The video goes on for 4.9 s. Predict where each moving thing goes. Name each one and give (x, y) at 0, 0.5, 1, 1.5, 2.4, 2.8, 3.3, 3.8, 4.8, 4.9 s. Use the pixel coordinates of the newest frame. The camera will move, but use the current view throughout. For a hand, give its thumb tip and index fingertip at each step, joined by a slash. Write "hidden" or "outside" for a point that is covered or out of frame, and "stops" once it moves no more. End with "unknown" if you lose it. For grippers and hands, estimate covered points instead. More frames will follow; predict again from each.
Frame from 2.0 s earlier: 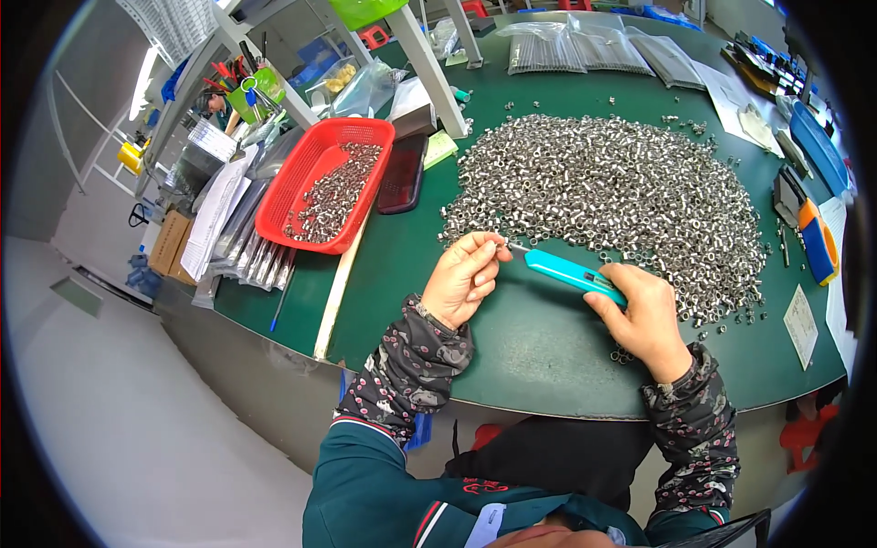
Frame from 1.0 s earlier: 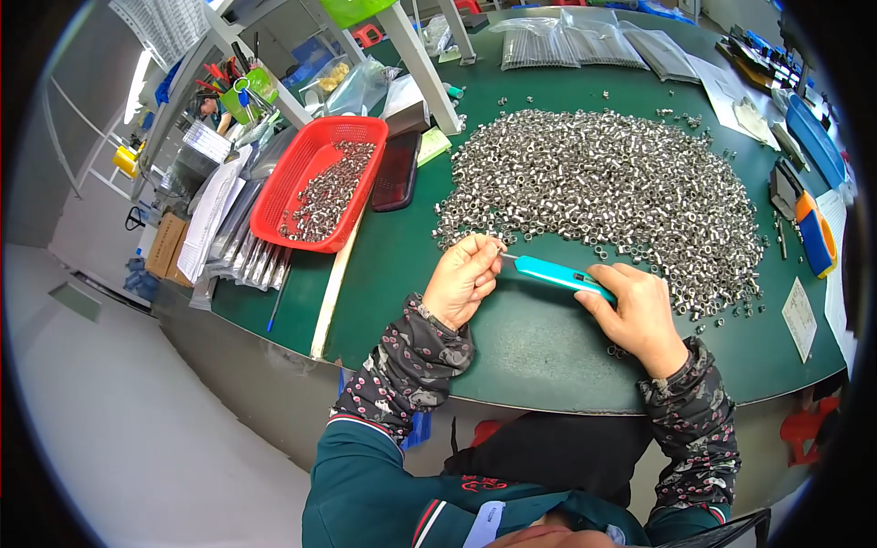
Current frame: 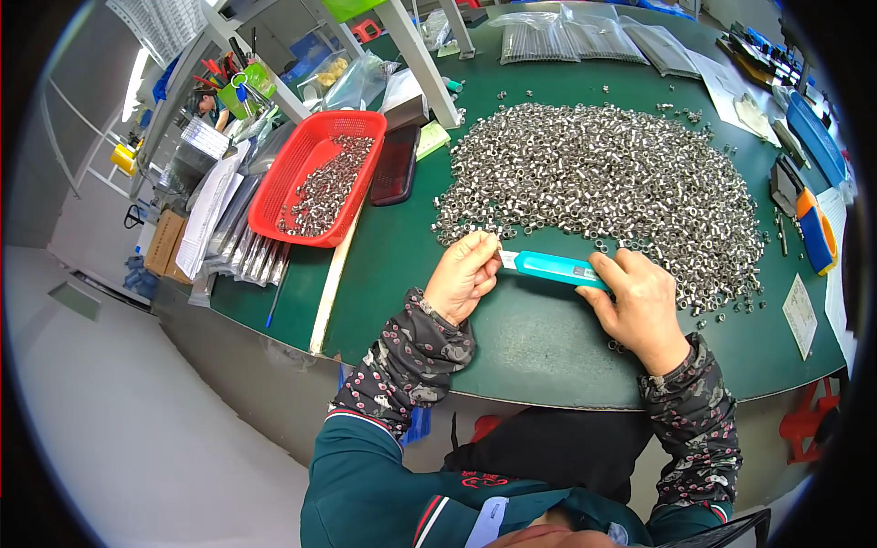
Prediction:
teal utility knife: (558, 267) (559, 272) (566, 272) (568, 269) (562, 263) (560, 267) (561, 265) (562, 265) (563, 267) (569, 282)
small metal ring: (497, 252) (498, 263) (505, 273) (511, 279) (500, 243) (499, 247) (501, 251) (502, 251) (492, 234) (491, 233)
left hand: (490, 238)/(495, 250) (496, 247)/(494, 260) (507, 262)/(500, 274) (514, 270)/(501, 283) (490, 240)/(497, 233) (492, 242)/(500, 239) (493, 244)/(503, 244) (493, 245)/(504, 247) (482, 233)/(495, 242) (479, 231)/(492, 237)
right hand: (589, 291)/(603, 268) (594, 291)/(604, 265) (603, 283)/(606, 249) (621, 269)/(609, 244) (592, 284)/(602, 262) (589, 289)/(599, 266) (595, 286)/(605, 259) (596, 286)/(608, 259) (600, 289)/(612, 268) (598, 295)/(607, 273)

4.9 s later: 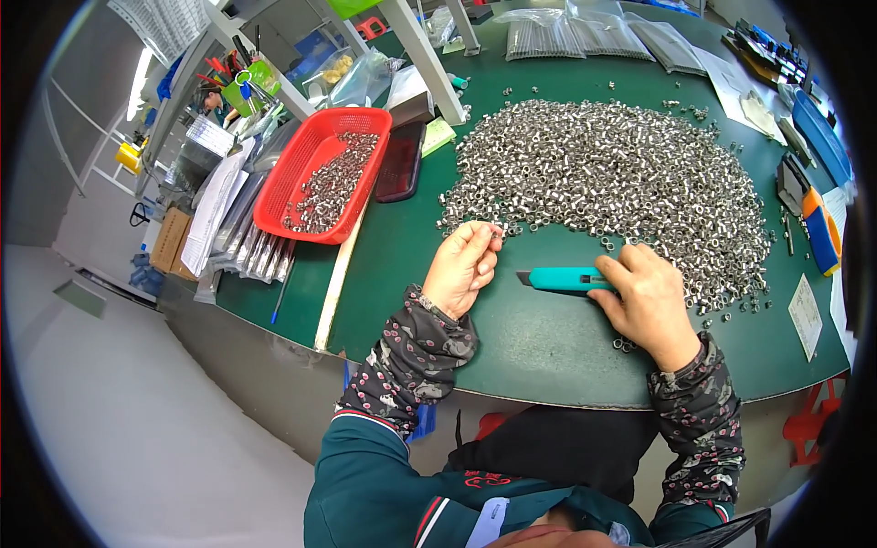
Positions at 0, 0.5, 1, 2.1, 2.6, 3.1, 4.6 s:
teal utility knife: (574, 279) (571, 260) (569, 262) (566, 264) (564, 264) (563, 267) (580, 243)
left hand: (484, 227)/(497, 234) (491, 231)/(503, 224) (491, 232)/(500, 231) (500, 240)/(502, 232) (501, 243)/(504, 237) (497, 242)/(502, 237) (495, 230)/(504, 225)
right hand: (603, 292)/(612, 270) (603, 284)/(614, 256) (600, 283)/(613, 259) (593, 287)/(605, 269) (590, 288)/(606, 270) (592, 291)/(606, 273) (604, 268)/(617, 254)

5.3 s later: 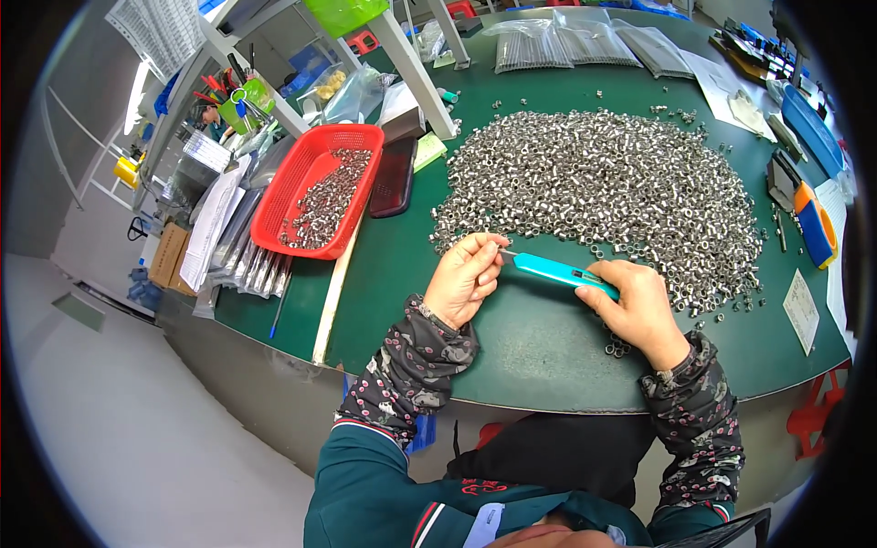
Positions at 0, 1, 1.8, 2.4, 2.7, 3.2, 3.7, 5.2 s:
small metal ring: (499, 248) (499, 257) (498, 266) (506, 282) (513, 287) (515, 279) (497, 251) (497, 247)
left hand: (490, 244)/(502, 244) (493, 245)/(500, 253) (496, 251)/(494, 267) (508, 270)/(501, 285) (516, 276)/(505, 292) (520, 268)/(510, 289) (487, 247)/(494, 242) (486, 244)/(496, 250)
right hand: (583, 292)/(594, 278) (589, 291)/(601, 270) (590, 293)/(600, 268) (604, 284)/(606, 256) (614, 282)/(609, 253) (619, 277)/(608, 254) (590, 288)/(602, 268) (599, 285)/(610, 257)

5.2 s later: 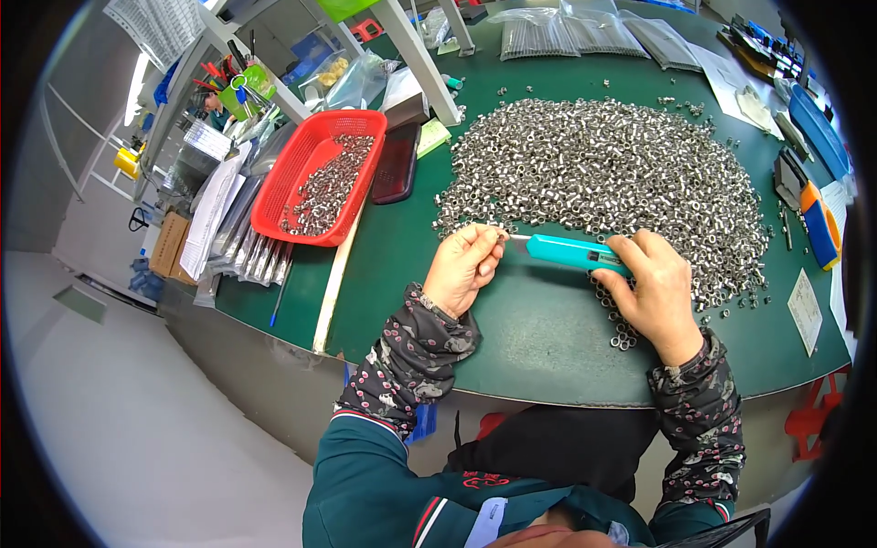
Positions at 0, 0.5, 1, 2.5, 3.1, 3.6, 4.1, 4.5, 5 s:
teal utility knife: (570, 252) (576, 274) (566, 260) (561, 262) (564, 264) (562, 263) (567, 256) (563, 262) (572, 246)
right hand: (606, 276)/(618, 248) (603, 290)/(611, 265) (598, 282)/(611, 257) (591, 283)/(607, 270) (591, 286)/(606, 273) (590, 283)/(605, 271) (595, 279)/(603, 271) (592, 282)/(603, 276) (597, 271)/(614, 261)

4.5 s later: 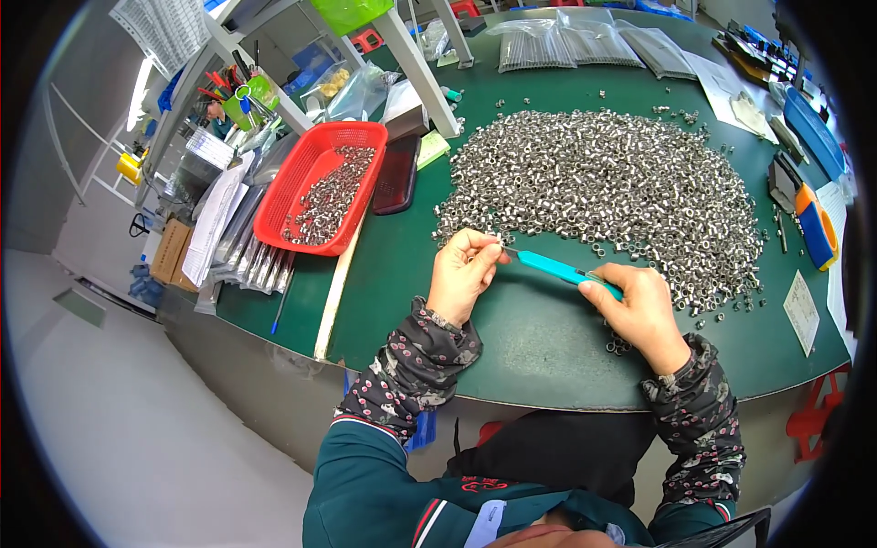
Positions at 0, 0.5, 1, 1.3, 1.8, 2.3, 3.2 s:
teal utility knife: (559, 270) (567, 254) (560, 269) (574, 246) (564, 257) (557, 271) (583, 238)
right hand: (587, 289)/(598, 283) (592, 278)/(609, 268) (587, 290)/(601, 280) (600, 274)/(618, 262) (592, 283)/(610, 271) (584, 292)/(600, 277) (608, 265)/(622, 253)

